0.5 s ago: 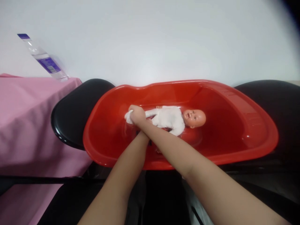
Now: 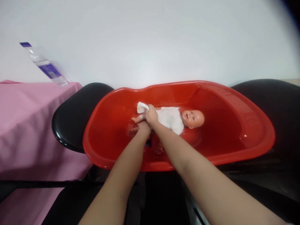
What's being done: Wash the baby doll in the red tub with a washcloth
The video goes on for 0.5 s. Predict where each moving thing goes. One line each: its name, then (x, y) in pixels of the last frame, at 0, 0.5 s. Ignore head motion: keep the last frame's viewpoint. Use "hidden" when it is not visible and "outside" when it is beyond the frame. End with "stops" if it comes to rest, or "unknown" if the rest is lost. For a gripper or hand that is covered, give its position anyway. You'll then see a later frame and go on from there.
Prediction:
white washcloth: (142, 109) (148, 108)

